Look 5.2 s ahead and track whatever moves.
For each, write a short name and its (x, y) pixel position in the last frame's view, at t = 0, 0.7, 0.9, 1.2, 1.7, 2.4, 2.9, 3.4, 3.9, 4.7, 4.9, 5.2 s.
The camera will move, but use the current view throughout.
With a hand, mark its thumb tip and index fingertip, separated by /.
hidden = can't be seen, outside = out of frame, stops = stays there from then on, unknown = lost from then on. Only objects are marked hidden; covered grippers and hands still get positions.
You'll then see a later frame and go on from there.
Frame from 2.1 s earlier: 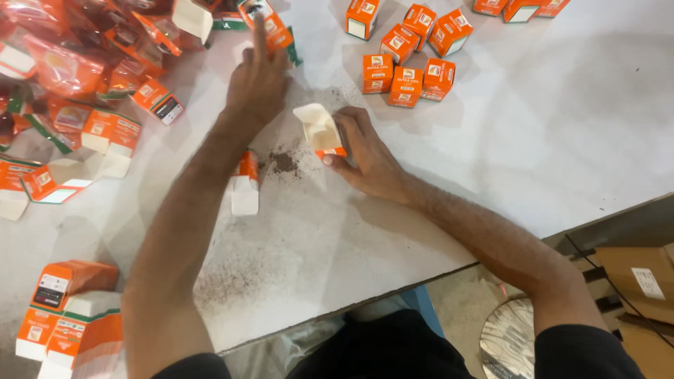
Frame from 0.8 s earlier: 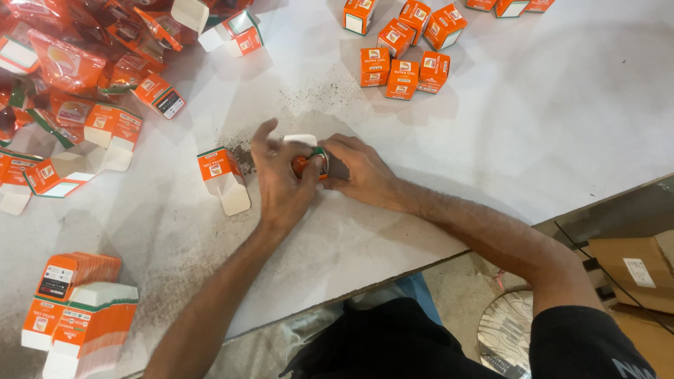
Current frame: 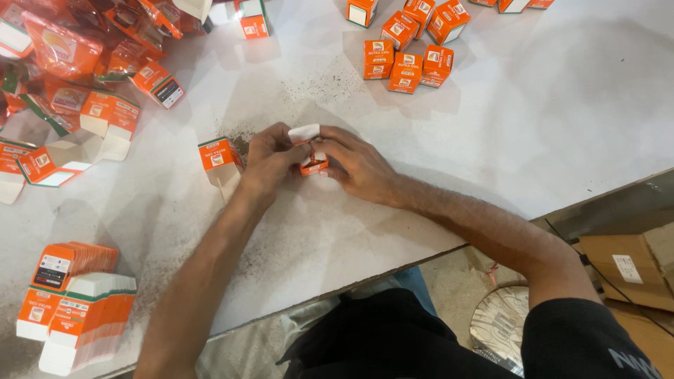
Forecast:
small orange carton: (312, 156) (336, 170) (329, 164) (389, 43) stops
small orange carton: (220, 162) (220, 162) (220, 162) (226, 169) (335, 141) (332, 161) (332, 163) (333, 160) (326, 162) (328, 171) (324, 171) (330, 175)
orange plastic pouch: hidden hidden hidden hidden hidden (289, 133) (323, 162) (336, 164) (319, 164) hidden hidden hidden
left hand: (309, 145)/(305, 143) (333, 182)/(329, 173) (330, 196)/(328, 179) (256, 173)/(207, 146) (200, 17)/outside (295, 147)/(289, 118) (329, 178)/(322, 156) (328, 159)/(322, 149) (310, 161)/(316, 154) (333, 186)/(322, 168) (326, 178)/(321, 161) (328, 186)/(324, 178)
right hand: (325, 171)/(314, 146) (343, 187)/(338, 156) (340, 185)/(336, 173) (344, 143)/(354, 101) (333, 163)/(338, 122) (334, 182)/(332, 142) (333, 190)/(337, 148) (337, 185)/(333, 134) (338, 182)/(325, 155) (337, 186)/(336, 158) (337, 187)/(327, 144) (339, 184)/(320, 143)

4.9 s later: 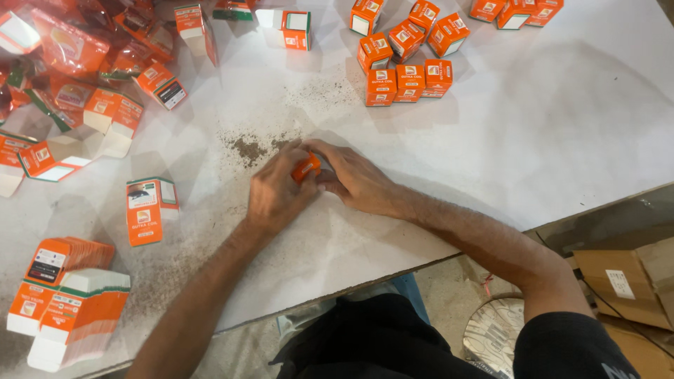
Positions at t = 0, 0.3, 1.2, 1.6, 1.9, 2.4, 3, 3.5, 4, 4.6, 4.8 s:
small orange carton: (306, 167) (312, 171) (361, 97) stops
small orange carton: (147, 211) (147, 211) (296, 171) (309, 154) (312, 151) (313, 164) (311, 159) (312, 154) (300, 158) (302, 165) (302, 164)
orange plastic pouch: hidden hidden hidden hidden (249, 27) (271, 157) (307, 161) (315, 154) hidden hidden hidden
left hand: (311, 176)/(306, 159) (311, 183)/(307, 175) (290, 166)/(294, 147) (247, 1)/outside (254, 55)/(253, 5) (271, 173)/(264, 157) (303, 178)/(299, 151) (310, 150)/(304, 138) (296, 148)/(297, 137) (294, 162)/(297, 141) (303, 178)/(298, 155)
right hand: (321, 185)/(312, 143) (323, 182)/(304, 142) (308, 182)/(294, 143) (318, 173)/(312, 135) (316, 172)/(315, 132) (316, 187)/(316, 147) (311, 189)/(306, 145) (318, 178)/(313, 134) (312, 179)/(304, 143) (309, 178)/(312, 154) (310, 177)/(312, 145)

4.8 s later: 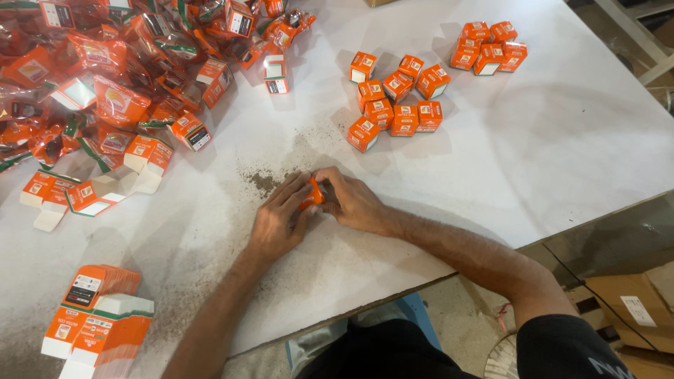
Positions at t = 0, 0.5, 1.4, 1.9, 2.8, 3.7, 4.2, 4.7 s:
small orange carton: (313, 193) (314, 189) (369, 101) (373, 97) stops
small orange carton: (276, 74) (276, 74) (276, 74) (332, 114) (307, 168) (305, 168) stops
orange plastic pouch: hidden hidden hidden hidden (205, 108) (302, 173) hidden hidden
small orange carton: (379, 113) (379, 113) (413, 93) (430, 90) stops
small orange carton: (403, 120) (403, 120) (437, 113) (450, 109) stops
small orange carton: (429, 116) (429, 116) (465, 117) (481, 117) stops
left hand: (313, 207)/(309, 186) (312, 203)/(309, 195) (279, 138)/(258, 111) (320, 162)/(322, 116) (208, 119)/(177, 83) (305, 167)/(296, 162) (300, 164)/(299, 163) (309, 182)/(306, 167)
right hand: (319, 207)/(320, 178) (317, 208)/(316, 178) (365, 119)/(372, 83) (339, 143)/(340, 119) (313, 194)/(310, 160) (317, 191)/(311, 157) (319, 189)/(307, 165) (317, 186)/(321, 159)

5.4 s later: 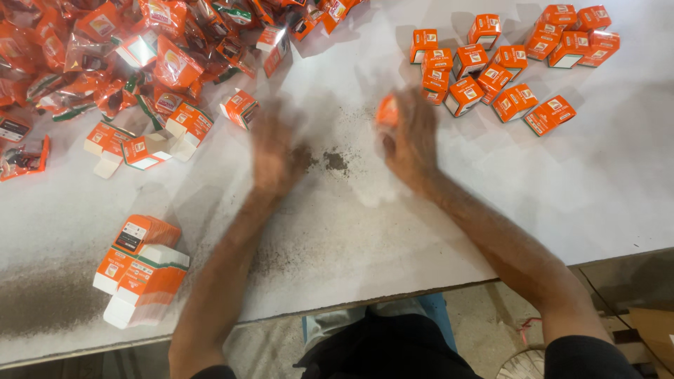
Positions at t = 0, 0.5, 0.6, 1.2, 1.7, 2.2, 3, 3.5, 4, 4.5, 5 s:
small orange carton: (388, 112) (449, 77) stops
small orange carton: (240, 108) (355, 127) (347, 136) (337, 157) (342, 155) (337, 156) (344, 159) (370, 120) (419, 97) stops
small orange carton: (274, 48) (274, 48) (274, 48) (274, 48) (274, 48) (274, 48) (274, 48) (274, 48) (352, 118) (355, 135) (355, 156)
orange plastic pouch: hidden hidden hidden (278, 132) (344, 159) (340, 159) hidden hidden hidden hidden hidden
orange plastic pouch: hidden hidden hidden hidden hidden hidden hidden hidden hidden (250, 73) (345, 148)
left hand: (304, 142)/(298, 113) (302, 102)/(308, 54) (252, 42)/(250, 2) (282, 135)/(276, 121) (342, 164)/(341, 153) (341, 150)/(341, 142) (340, 171)/(339, 157) (321, 147)/(323, 125) (343, 108)/(346, 107) (257, 88)/(262, 58) (335, 166)/(342, 152)
right hand: (386, 136)/(399, 91) (355, 154)/(365, 112) (352, 164)/(358, 122) (347, 181)/(342, 149) (345, 182)/(339, 148) (349, 177)/(346, 140) (349, 173)/(352, 144) (373, 136)/(370, 116) (362, 150)/(369, 106) (354, 161)/(360, 122) (347, 178)/(346, 148)

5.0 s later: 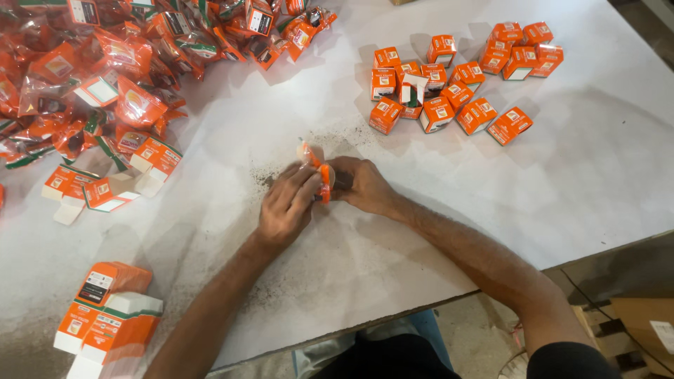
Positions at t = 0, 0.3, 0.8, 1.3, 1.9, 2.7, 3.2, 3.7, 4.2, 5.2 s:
small orange carton: (412, 94) (412, 94) (412, 94) (412, 94) (412, 94) (426, 87) (342, 156) (330, 168) (336, 171) (335, 170)
small orange carton: (385, 115) (385, 115) (385, 115) (385, 115) (385, 115) (388, 100) hidden hidden hidden hidden
small orange carton: (327, 179) (322, 173) (312, 178) (313, 180) (324, 183) (406, 123) (423, 125) stops
left hand: (309, 189)/(315, 175) (318, 187)/(317, 170) (308, 171)/(311, 166) (309, 168)/(308, 167) (320, 192)/(319, 183) (416, 142)/(391, 84) (302, 151)/(305, 128) (320, 160)/(324, 163) (319, 176)/(334, 161) (326, 185)/(337, 177)
right hand: (324, 199)/(320, 169) (324, 201)/(318, 164) (324, 199)/(320, 168) (322, 198)/(320, 172) (323, 198)/(322, 173) (416, 102)/(447, 59) (345, 177)/(356, 139) (339, 190)/(339, 172) (336, 184)/(351, 159) (338, 191)/(336, 156)

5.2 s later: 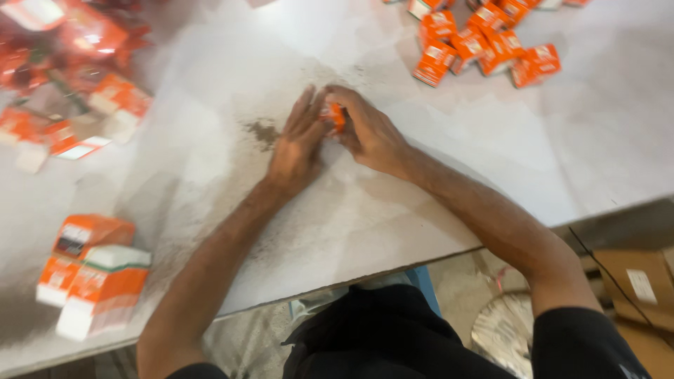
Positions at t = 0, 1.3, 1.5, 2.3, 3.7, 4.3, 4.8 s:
small orange carton: (120, 102) (317, 121) (313, 127) (315, 137) (317, 141) (319, 139) hidden
small orange carton: (76, 137) (76, 137) (76, 137) (76, 137) (76, 137) (76, 137) (81, 112)
orange plastic pouch: hidden hidden (141, 31) (316, 138) hidden hidden hidden
orange plastic pouch: hidden (167, 22) (180, 46) (173, 44) stops
left hand: (321, 133)/(334, 124) (193, 21)/outside (173, 33)/(138, 15) (308, 141)/(309, 132) (317, 155)/(314, 132) (316, 162)/(318, 147) (121, 115)/(46, 78)
right hand: (334, 140)/(333, 100) (327, 147)/(328, 108) (325, 154)/(324, 119) (318, 166)/(318, 124) (322, 156)/(327, 117) (325, 160)/(319, 142) (334, 127)/(346, 77)

